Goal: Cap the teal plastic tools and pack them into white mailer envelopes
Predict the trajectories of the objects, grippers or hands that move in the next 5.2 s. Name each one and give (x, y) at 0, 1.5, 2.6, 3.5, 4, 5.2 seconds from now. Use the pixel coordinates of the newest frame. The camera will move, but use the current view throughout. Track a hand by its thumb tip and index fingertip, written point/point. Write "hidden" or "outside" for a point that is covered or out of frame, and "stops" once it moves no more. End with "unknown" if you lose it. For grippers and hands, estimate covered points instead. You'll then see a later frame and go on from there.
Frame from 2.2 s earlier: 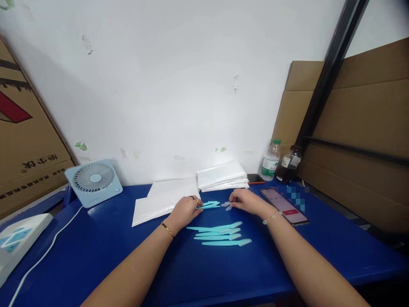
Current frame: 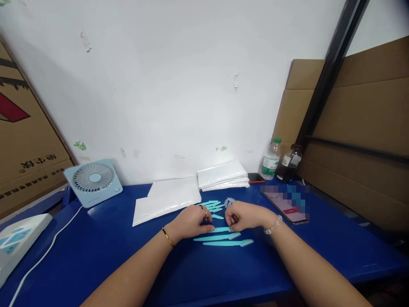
teal plastic tool: (217, 238) (210, 214) hidden hidden hidden hidden
teal plastic tool: hidden hidden hidden (208, 203) (210, 206) (214, 251)
small clear plastic cap: hidden hidden (234, 219) (234, 219) (234, 219) (226, 213)
left hand: (213, 228)/(211, 224) (205, 210)/(202, 214) (203, 204)/(199, 211) (204, 203)/(202, 219) (205, 206)/(203, 223) (206, 216)/(205, 212)
right hand: (235, 232)/(233, 229) (230, 208)/(232, 209) (231, 201)/(229, 200) (227, 194)/(226, 195) (221, 203)/(221, 203) (228, 214)/(231, 213)

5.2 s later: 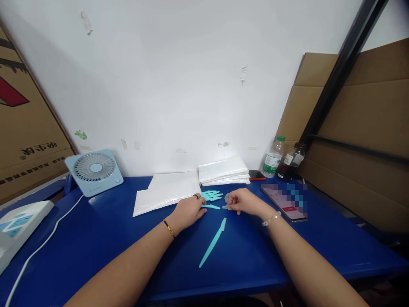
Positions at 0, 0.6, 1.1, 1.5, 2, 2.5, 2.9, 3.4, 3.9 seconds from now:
teal plastic tool: (208, 206) (210, 209) (208, 209) (210, 208) (212, 217) (207, 221) stops
small clear plastic cap: (226, 207) (224, 209) (225, 212) (220, 208) (223, 216) (229, 227) stops
left hand: (205, 209)/(205, 206) (202, 211)/(201, 212) (202, 211)/(200, 212) (202, 212)/(201, 212) (211, 214)/(209, 213) (202, 201)/(200, 204) (202, 201)/(198, 206) (195, 202)/(194, 208) (196, 203)/(195, 209)
right hand: (227, 208)/(230, 208) (230, 209)/(229, 211) (226, 210)/(230, 211) (225, 210)/(226, 211) (227, 207)/(227, 209) (227, 201)/(225, 201) (228, 197)/(225, 200) (227, 206)/(227, 206) (223, 205)/(221, 204)

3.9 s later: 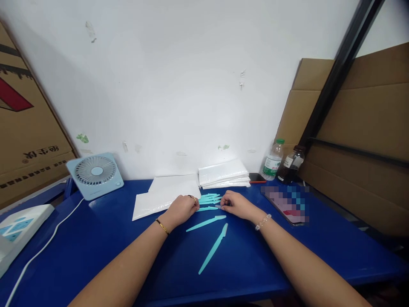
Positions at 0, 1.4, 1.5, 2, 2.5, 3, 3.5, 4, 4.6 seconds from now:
teal plastic tool: (206, 208) (211, 228) stops
teal plastic tool: hidden (209, 203) (209, 202) (210, 205) (210, 210) (210, 213) stops
left hand: (196, 206)/(196, 212) (201, 205)/(201, 205) (200, 203)/(200, 205) (202, 208)/(201, 208) (201, 210)/(199, 213) (205, 213)/(202, 215) (200, 204)/(198, 206) (202, 208)/(202, 212) (207, 203)/(197, 212)
right hand: (223, 208)/(222, 207) (229, 208)/(221, 207) (230, 209)/(221, 209) (229, 209)/(226, 209) (230, 207)/(225, 209) (224, 214)/(222, 215) (239, 213)/(235, 212) (235, 207)/(233, 210) (230, 194)/(229, 195)

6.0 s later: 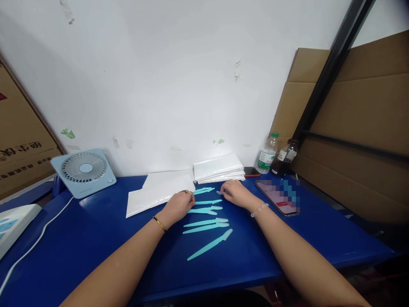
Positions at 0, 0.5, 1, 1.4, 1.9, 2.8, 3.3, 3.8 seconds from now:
teal plastic tool: (205, 203) (204, 190) (206, 192) (205, 217) stops
teal plastic tool: hidden hidden hidden (203, 191) (203, 198) (204, 195) (210, 206) (218, 217)
left hand: (193, 201)/(193, 204) (194, 191)/(194, 200) (196, 193)/(195, 202) (195, 198)/(195, 199) (191, 197)/(191, 200) (191, 196)/(191, 199) (197, 203)/(194, 206) (191, 196)/(192, 197)
right hand: (224, 192)/(224, 195) (224, 185)/(224, 184) (220, 189)/(221, 191) (231, 188)/(231, 191) (225, 193)/(225, 194) (224, 190)/(223, 188) (223, 194)/(222, 191) (226, 191)/(225, 192)

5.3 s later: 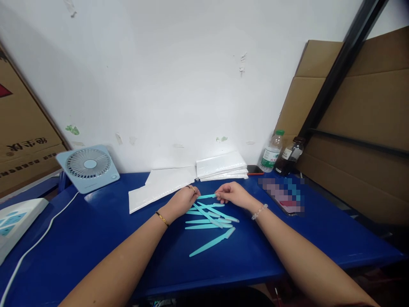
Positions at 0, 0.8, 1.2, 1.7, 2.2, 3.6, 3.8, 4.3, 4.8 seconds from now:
white bubble mailer envelope: (153, 194) (153, 194) (153, 194) (153, 194) (153, 194) (166, 184) (175, 185) (198, 220) (196, 218)
bunch of teal plastic tools: hidden (208, 211) (213, 201) (216, 196) (231, 183) (227, 186) (241, 179) (252, 173) (243, 170)
left hand: (200, 196)/(201, 197) (206, 219)/(205, 212) (202, 210)/(203, 206) (216, 204)/(208, 175) (225, 212)/(203, 172) (175, 191)/(168, 172) (182, 181)/(187, 174) (205, 203)/(225, 217) (201, 205)/(225, 209)
right hand: (215, 195)/(215, 197) (215, 216)/(209, 213) (219, 181)/(211, 182) (229, 200)/(211, 172) (227, 174)/(221, 180) (218, 182)/(216, 183) (236, 167)/(232, 177) (252, 159)/(249, 168) (234, 162)/(231, 173)

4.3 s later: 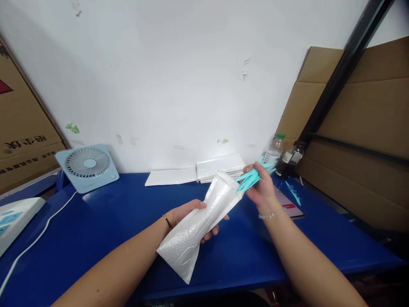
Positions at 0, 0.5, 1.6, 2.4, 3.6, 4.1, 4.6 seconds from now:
white bubble mailer envelope: (201, 223) (199, 221) (198, 206) (166, 169) (165, 174) stops
white bubble mailer envelope: (220, 164) (220, 164) (220, 164) (220, 164) (214, 159) (205, 191) (191, 193)
bunch of teal plastic tools: (254, 176) (246, 173) hidden hidden hidden hidden hidden
left hand: (207, 205)/(226, 220) (204, 208)/(227, 212) (196, 194)/(210, 201) (152, 176)/(159, 178) (201, 192)/(186, 163) (179, 205)/(193, 180) (172, 196)/(183, 181)
right hand: (254, 162)/(251, 171) (237, 165)/(233, 176) (220, 148)/(216, 146) (188, 164)/(188, 167) (233, 149)/(235, 146) (223, 188)/(228, 178) (227, 184)/(226, 183)

